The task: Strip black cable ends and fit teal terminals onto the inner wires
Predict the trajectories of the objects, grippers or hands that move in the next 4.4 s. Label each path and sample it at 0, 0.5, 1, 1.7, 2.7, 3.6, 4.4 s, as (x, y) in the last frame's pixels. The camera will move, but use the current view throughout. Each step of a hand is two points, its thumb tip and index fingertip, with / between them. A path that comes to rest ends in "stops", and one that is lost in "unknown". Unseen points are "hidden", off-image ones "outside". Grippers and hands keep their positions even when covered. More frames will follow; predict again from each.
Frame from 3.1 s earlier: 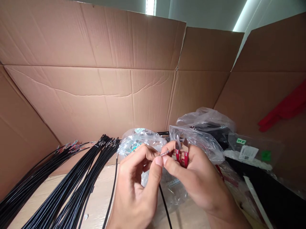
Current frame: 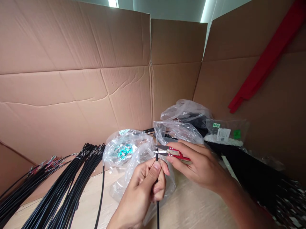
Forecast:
black cable: (158, 202) (152, 211) (150, 220) (150, 222) (147, 223) (148, 224) (149, 220)
red-handled thread snips: (176, 153) (168, 161) (164, 178) (161, 180) (160, 180) (162, 178) (166, 180)
left hand: (161, 160)/(169, 175) (163, 168)/(163, 179) (155, 186)/(156, 187) (152, 188)/(154, 187) (149, 189)/(152, 189) (152, 186)/(151, 189) (155, 186)/(160, 201)
right hand: (169, 157)/(165, 148) (162, 162)/(167, 170) (157, 178)/(161, 187) (154, 179)/(158, 188) (155, 181)/(160, 190) (156, 179)/(161, 188) (163, 182)/(161, 184)

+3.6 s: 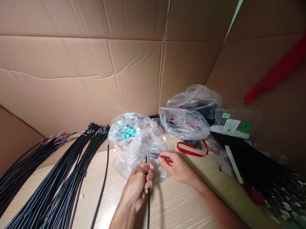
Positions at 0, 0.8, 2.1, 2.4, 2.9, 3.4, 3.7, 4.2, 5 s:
black cable: (149, 193) (151, 189) (149, 198) (149, 199) (149, 200) (150, 200) (152, 197) (154, 194) (157, 191)
red-handled thread snips: (164, 158) (168, 159) (167, 159) (167, 160) (166, 159) (168, 157) (170, 157) (173, 155) (173, 159)
left hand: (153, 164)/(152, 166) (158, 163)/(161, 176) (156, 163)/(159, 173) (156, 163)/(159, 173) (155, 163)/(157, 171) (157, 161)/(158, 169) (157, 161)/(158, 167) (156, 159)/(162, 167) (160, 161)/(164, 162)
right hand: (158, 158)/(162, 166) (165, 161)/(163, 163) (164, 162)/(164, 164) (163, 161)/(167, 168) (163, 161)/(163, 164) (165, 158)/(164, 161) (165, 160)/(165, 161) (170, 156)/(169, 162) (170, 162)/(171, 165)

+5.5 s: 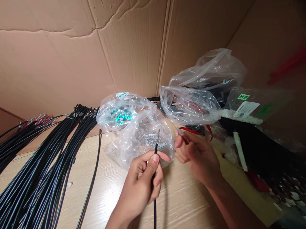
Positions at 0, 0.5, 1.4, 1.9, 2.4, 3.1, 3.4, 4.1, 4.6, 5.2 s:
black cable: (154, 188) (179, 175) (175, 170) (168, 165) (155, 186) (146, 183) (147, 183) (149, 183) (150, 181) (146, 188)
red-handled thread snips: (182, 137) (186, 145) (181, 145) (181, 143) (180, 142) (176, 144) (175, 147) (175, 148) (175, 145) (172, 147)
left hand: (160, 154)/(169, 161) (178, 181)/(187, 206) (174, 177)/(183, 198) (168, 172)/(176, 192) (161, 152)/(163, 164) (155, 151)/(157, 167) (155, 152)/(157, 167) (158, 152)/(161, 167) (156, 150)/(159, 165) (155, 153)/(156, 165)
right hand: (181, 143)/(174, 148) (186, 160)/(180, 163) (179, 162)/(175, 160) (172, 155)/(173, 157) (172, 142)/(170, 149) (170, 147)/(173, 151) (170, 148)/(173, 154) (169, 149)/(174, 156) (169, 145)/(173, 153) (167, 148)/(169, 153)

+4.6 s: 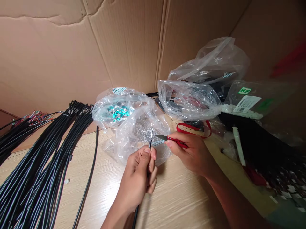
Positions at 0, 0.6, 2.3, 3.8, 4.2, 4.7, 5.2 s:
black cable: (146, 178) (142, 185) (144, 176) (140, 188) (140, 189) (148, 171) (141, 139)
red-handled thread snips: (173, 141) (169, 143) (168, 143) (170, 144) (171, 144) (174, 127) (216, 94)
left hand: (153, 147)/(156, 162) (152, 149)/(153, 161) (152, 147)/(154, 161) (151, 151)/(147, 163) (150, 151)/(148, 163) (156, 149)/(162, 156) (157, 143)/(156, 143)
right hand: (166, 141)/(171, 149) (164, 144)/(166, 149) (163, 146)/(165, 149) (164, 146)/(169, 152) (166, 144)/(171, 152) (174, 129)/(168, 135) (161, 103)/(161, 109)

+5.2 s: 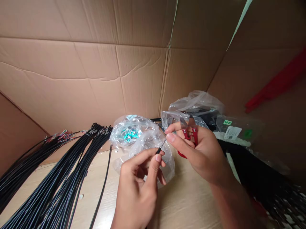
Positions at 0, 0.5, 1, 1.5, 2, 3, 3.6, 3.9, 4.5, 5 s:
black cable: (158, 153) (160, 143) (161, 145) (159, 144) (151, 159) (159, 141) (161, 142) (163, 147) (158, 155) (152, 173)
red-handled thread snips: (189, 134) (196, 132) (197, 132) (196, 132) (197, 134) (196, 135) (200, 134) (199, 133) (196, 135) (191, 137)
left hand: (166, 155)/(165, 157) (167, 149)/(166, 166) (169, 149)/(171, 171) (170, 149)/(170, 162) (161, 154)/(164, 142) (152, 154)/(157, 141) (151, 156)/(160, 141) (167, 150)/(173, 162) (170, 149)/(175, 164) (162, 144)/(171, 153)
right hand: (168, 135)/(168, 138) (169, 130)/(173, 140) (169, 130)/(172, 143) (167, 130)/(172, 139) (168, 130)/(175, 144) (166, 131)/(170, 142) (170, 131)/(169, 136) (168, 138)/(168, 138) (166, 135)/(171, 144) (162, 135)/(166, 145)

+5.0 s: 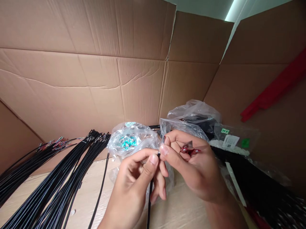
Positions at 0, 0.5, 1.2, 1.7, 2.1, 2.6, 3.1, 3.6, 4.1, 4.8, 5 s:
black cable: (151, 188) (147, 189) (151, 154) (150, 154) (143, 179) (143, 178) (151, 154) (147, 152) (130, 196) (119, 211) (120, 211)
red-handled thread snips: (190, 149) (188, 147) (174, 169) (179, 171) (187, 164) (186, 167) (189, 172) (180, 152) (174, 158) (163, 167) (164, 165)
left hand: (161, 156)/(170, 165) (161, 156)/(166, 164) (161, 155)/(160, 156) (160, 156)/(159, 160) (157, 159)/(160, 159) (157, 162)/(161, 159) (159, 154)/(158, 161) (154, 154)/(154, 156) (147, 155)/(148, 155) (137, 151)/(133, 159) (137, 150)/(134, 158)
right hand: (161, 146)/(165, 156) (160, 144)/(162, 149) (161, 147)/(159, 154) (162, 148)/(162, 151) (161, 146)/(167, 148) (163, 146)/(162, 149) (162, 156)/(157, 160) (150, 152)/(152, 163) (142, 163)/(147, 181) (135, 167)/(135, 188) (135, 166)/(134, 188)

